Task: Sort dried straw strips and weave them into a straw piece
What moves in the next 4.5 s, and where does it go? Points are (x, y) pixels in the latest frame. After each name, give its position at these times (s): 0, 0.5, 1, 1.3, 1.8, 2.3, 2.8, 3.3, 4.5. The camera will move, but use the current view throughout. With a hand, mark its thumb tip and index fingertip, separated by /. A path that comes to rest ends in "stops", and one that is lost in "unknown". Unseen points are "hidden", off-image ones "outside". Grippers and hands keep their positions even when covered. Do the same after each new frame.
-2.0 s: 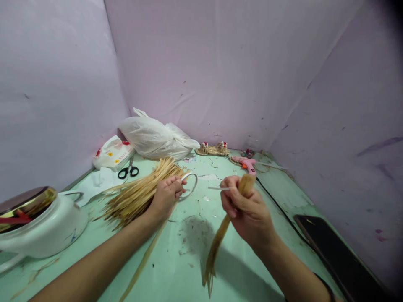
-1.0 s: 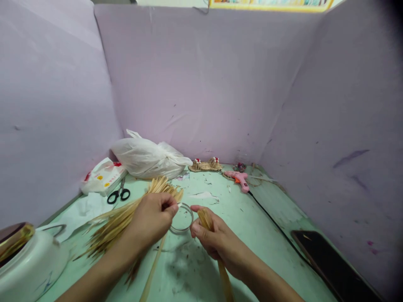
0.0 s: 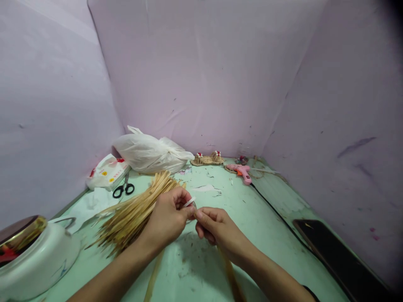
small bunch of straw strips: (225, 263) (229, 257) (227, 257) (231, 267) (229, 273) (236, 222) (231, 221) (228, 214) (228, 268)
white twist tie: (190, 202) (195, 203) (199, 208) (197, 211) (198, 210) (199, 209) (200, 210) (201, 204) (202, 217)
left hand: (195, 208)/(189, 206) (196, 206)/(196, 209) (198, 212)/(200, 216) (197, 214)/(197, 218) (199, 215)/(197, 208) (204, 212)/(199, 222) (199, 213)/(200, 218) (197, 205)/(195, 214) (195, 217)/(196, 224)
right hand: (194, 210)/(190, 223) (203, 205)/(201, 208) (199, 209)/(197, 208) (198, 213)/(195, 215) (202, 212)/(203, 219) (209, 216)/(202, 215) (199, 213)/(202, 211) (206, 213)/(202, 215) (204, 220)/(208, 227)

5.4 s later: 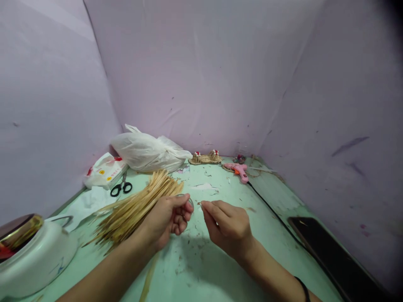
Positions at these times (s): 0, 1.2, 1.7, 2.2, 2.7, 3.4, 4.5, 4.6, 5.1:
small bunch of straw strips: (230, 210) (223, 259) (227, 254) (236, 267) (225, 259) (181, 252) (192, 247) (192, 247) (193, 268)
white twist tie: hidden (198, 216) (198, 211) (194, 208) (191, 205) (190, 201) (195, 213) (195, 213) (199, 225)
left hand: (190, 194)/(191, 211) (200, 220)/(193, 223) (194, 213)/(192, 218) (200, 209)/(191, 215) (192, 198)/(189, 209) (193, 205)/(192, 211) (198, 212)/(195, 218) (198, 212)/(195, 218) (203, 227)/(198, 230)
right hand: (208, 210)/(200, 210) (198, 217)/(209, 229) (197, 214)/(195, 213) (203, 215)/(197, 219) (195, 207)/(193, 208) (193, 215)/(189, 212) (197, 213)/(193, 214) (196, 213)/(193, 214) (200, 227)/(199, 232)

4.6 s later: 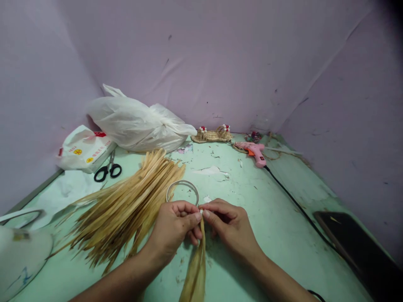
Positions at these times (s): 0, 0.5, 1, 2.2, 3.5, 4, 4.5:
small bunch of straw strips: (198, 262) (199, 290) outside outside outside outside outside
white twist tie: (201, 211) (207, 228) (215, 236) (216, 236) (216, 244) (217, 240) (214, 238)
left hand: (206, 214)/(201, 218) (213, 233)/(206, 235) (221, 242)/(214, 244) (218, 239)/(214, 237) (220, 249)/(216, 237) (220, 246)/(216, 246) (217, 241)/(218, 245)
right hand: (203, 212)/(198, 211) (209, 231)/(206, 235) (216, 241)/(212, 245) (219, 240)/(217, 245) (219, 246)/(214, 250) (219, 243)/(219, 246) (217, 242)/(214, 244)

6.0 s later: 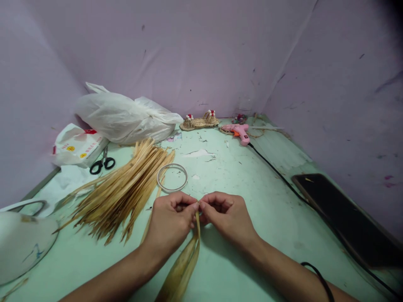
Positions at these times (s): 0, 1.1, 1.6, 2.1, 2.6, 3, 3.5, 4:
small bunch of straw strips: (189, 256) (189, 254) (189, 254) (190, 255) (184, 252) (187, 252) (168, 261) (169, 260)
left hand: (201, 204)/(199, 209) (200, 205)/(199, 208) (199, 204)/(197, 203) (201, 205)/(197, 205) (198, 199)/(190, 197) (197, 200)/(192, 199) (200, 205)/(197, 211) (200, 203)/(197, 201)
right hand: (199, 206)/(199, 209) (199, 204)/(199, 209) (198, 202)/(199, 206) (200, 206)/(202, 209) (211, 205)/(210, 205) (210, 199)/(210, 200) (205, 195)/(205, 195) (204, 203)/(202, 207)

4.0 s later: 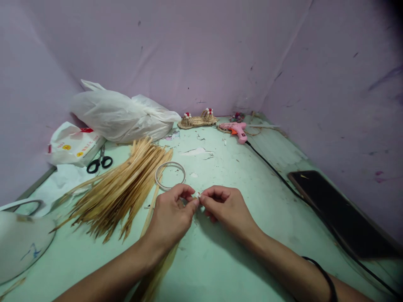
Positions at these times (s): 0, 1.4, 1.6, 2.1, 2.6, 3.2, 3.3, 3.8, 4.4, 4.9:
small bunch of straw strips: (167, 256) (182, 254) (184, 254) (187, 251) (189, 251) stops
left hand: (198, 200)/(195, 199) (194, 203)/(198, 209) (195, 203)/(199, 209) (198, 203)/(199, 207) (197, 204)/(199, 207) (198, 203)/(199, 206) stops

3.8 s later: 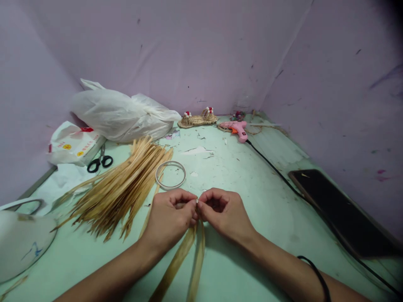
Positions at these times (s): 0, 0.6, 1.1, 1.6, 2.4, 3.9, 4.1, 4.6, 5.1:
left hand: (199, 202)/(199, 204) (202, 201)/(200, 204) (197, 200)/(198, 203) (199, 200)/(199, 203) (197, 201)/(198, 204) (194, 210)/(196, 214) (192, 210)/(194, 211) stops

